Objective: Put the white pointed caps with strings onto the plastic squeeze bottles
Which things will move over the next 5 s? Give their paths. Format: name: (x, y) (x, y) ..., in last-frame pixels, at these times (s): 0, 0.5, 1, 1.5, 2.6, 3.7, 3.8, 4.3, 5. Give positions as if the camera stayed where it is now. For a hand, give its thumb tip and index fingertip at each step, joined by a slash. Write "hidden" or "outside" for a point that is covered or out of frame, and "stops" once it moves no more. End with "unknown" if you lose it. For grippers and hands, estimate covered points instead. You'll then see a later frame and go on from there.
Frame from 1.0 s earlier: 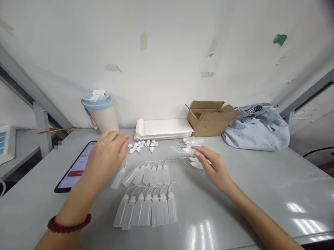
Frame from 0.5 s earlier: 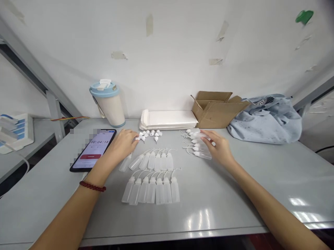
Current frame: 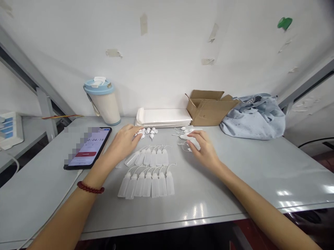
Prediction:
translucent squeeze bottle with white cap: (189, 139) (182, 142) stops
translucent squeeze bottle: (170, 183) (170, 183) (176, 176) (174, 157) (182, 158) (181, 158) (179, 158) stops
white pointed cap: hidden (148, 132) (154, 137) (167, 151) (171, 154) stops
left hand: (141, 134)/(144, 129) (147, 133)/(151, 130) (157, 138)/(158, 135) (169, 149)/(169, 149) (175, 154)/(173, 152) (175, 153)/(175, 160) (173, 153)/(173, 160) (174, 155)/(175, 157) (174, 151)/(167, 168)
right hand: (190, 141)/(187, 136) (176, 185)/(169, 187) (176, 187)/(175, 189) (176, 171)/(175, 172) (184, 154)/(184, 156) (181, 151)/(180, 155) (180, 153)/(180, 155) (181, 149)/(185, 158) (181, 148)/(183, 159)

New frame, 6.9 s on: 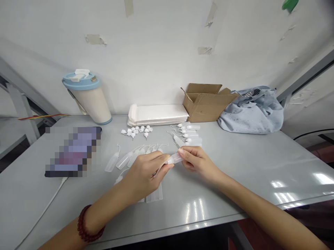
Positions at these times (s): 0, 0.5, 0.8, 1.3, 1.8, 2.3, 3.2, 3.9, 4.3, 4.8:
translucent squeeze bottle: (175, 158) (176, 158) (179, 160) (175, 161) (177, 162) (178, 155) (193, 136) stops
translucent squeeze bottle: (158, 192) (158, 192) (158, 192) (158, 192) (158, 192) (158, 192) (158, 192) (157, 189) (164, 184) (174, 184)
white pointed cap: (168, 161) (168, 159) (169, 159) (167, 161) (169, 162) (168, 155) (184, 137) stops
white pointed cap: hidden hidden hidden hidden hidden hidden hidden (135, 139) (136, 138) (148, 139)
left hand: (170, 163)/(170, 168) (170, 163)/(166, 169) (172, 157)/(162, 174) (170, 160)/(160, 177) (171, 164)/(164, 174) (162, 148)/(158, 165) (136, 138)/(141, 140) (133, 141)/(140, 142) (134, 139)/(139, 137) (152, 142)/(151, 138)
right hand: (178, 149)/(190, 162) (176, 149)/(185, 166) (175, 164)/(170, 158) (177, 158)/(174, 166) (175, 154)/(185, 168) (176, 155)/(172, 159) (189, 137)/(185, 134) (166, 195)/(156, 190) (163, 201)/(161, 193) (170, 184)/(171, 188)

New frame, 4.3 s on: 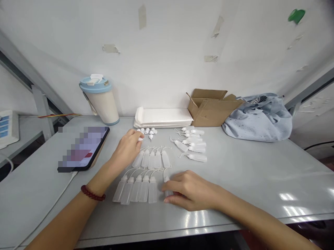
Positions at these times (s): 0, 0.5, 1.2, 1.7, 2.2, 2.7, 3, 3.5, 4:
translucent squeeze bottle: (168, 185) (177, 185) (174, 163) (174, 162) (178, 161) (178, 161) (177, 163) (180, 163) (181, 163)
white pointed cap: (141, 139) (153, 141) (167, 153) (166, 153) (168, 155) (169, 157) stops
left hand: (140, 140)/(144, 139) (157, 144)/(156, 140) (169, 153)/(166, 145) (169, 154)/(167, 147) (170, 157)/(167, 151) (172, 157)/(167, 155) (171, 158)/(166, 155) (172, 158)/(167, 156) (172, 157)/(174, 165)
right hand: (165, 202)/(164, 195) (173, 186)/(173, 190) (174, 175)/(172, 172) (172, 181)/(171, 174) (178, 166)/(179, 167) (177, 161)/(182, 160) (176, 164)/(182, 162) (179, 156)/(184, 160) (180, 156)/(184, 160)

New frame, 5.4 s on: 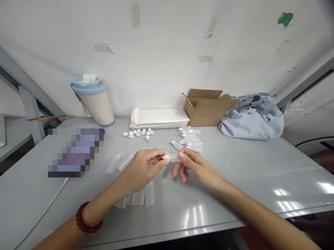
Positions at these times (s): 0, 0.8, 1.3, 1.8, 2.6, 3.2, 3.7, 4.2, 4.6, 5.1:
translucent squeeze bottle: (175, 158) (178, 160) (176, 160) (178, 158) (176, 161) (179, 148) (193, 136) (193, 135) (193, 135) hidden
translucent squeeze bottle: (162, 162) (162, 162) (162, 162) (162, 162) (162, 162) (162, 162) (162, 162) (162, 160) (162, 158) (170, 151)
white pointed cap: (166, 157) (168, 159) (169, 161) (168, 158) (169, 160) (172, 147) (185, 135) (184, 135) (184, 135) hidden
left hand: (170, 160)/(172, 162) (171, 158)/(164, 174) (168, 163)/(173, 164) (171, 159)/(169, 170) (169, 161)/(165, 174) (160, 152)/(164, 145) (151, 146)/(151, 139) (153, 144)/(153, 141) (154, 144)/(155, 141) (153, 137)/(154, 134)
right hand: (178, 152)/(181, 163) (178, 162)/(175, 158) (178, 153)/(184, 166) (178, 159)/(174, 156) (178, 158)/(180, 170) (184, 146)/(179, 153) (192, 137)/(188, 130) (167, 171)/(160, 165) (166, 168)/(159, 164) (172, 159)/(168, 158)

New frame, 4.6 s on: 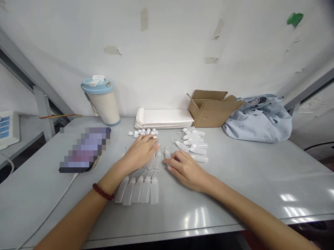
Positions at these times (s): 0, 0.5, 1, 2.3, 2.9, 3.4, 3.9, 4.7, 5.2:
translucent squeeze bottle: (168, 158) (175, 150) (181, 151) (179, 161) (179, 161) (180, 160) (181, 161) (181, 162) (183, 163)
white pointed cap: (154, 138) (155, 136) (170, 149) (175, 157) (175, 158) (174, 157) (175, 159) stops
left hand: (159, 144)/(159, 141) (158, 137)/(159, 134) (172, 150)/(169, 151) (175, 159)/(176, 161) (175, 158)/(173, 166) (175, 160)/(176, 163) (175, 155)/(169, 173) (178, 164)/(174, 175) (176, 160)/(167, 177)
right hand: (170, 167)/(164, 164) (177, 159)/(172, 158) (183, 156)/(186, 157) (181, 160)/(183, 162) (182, 159)/(184, 162) (182, 156)/(185, 159) (180, 167)/(179, 160) (185, 157)/(184, 166) (184, 163)/(179, 163)

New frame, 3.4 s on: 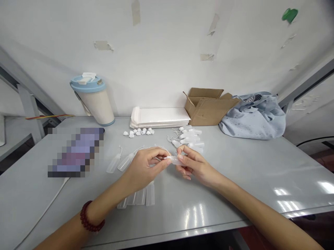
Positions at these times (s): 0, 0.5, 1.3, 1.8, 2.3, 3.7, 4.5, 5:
translucent squeeze bottle: (155, 161) (155, 161) (155, 161) (155, 161) (155, 161) (155, 161) (166, 156) (173, 154)
white pointed cap: hidden (132, 135) (132, 135) (132, 135) (132, 135) (133, 139) (143, 140) (160, 152)
left hand: (171, 160)/(172, 163) (171, 156)/(165, 173) (174, 164)/(170, 176) (172, 160)/(163, 178) (173, 165)/(164, 177) (132, 140)/(136, 140) (145, 142)/(146, 139) (161, 150)/(165, 152)
right hand: (178, 155)/(182, 159) (176, 168)/(175, 160) (181, 157)/(180, 166) (180, 164)/(176, 163) (178, 156)/(183, 166) (168, 168)/(160, 158) (164, 166)/(162, 163) (175, 164)/(176, 165)

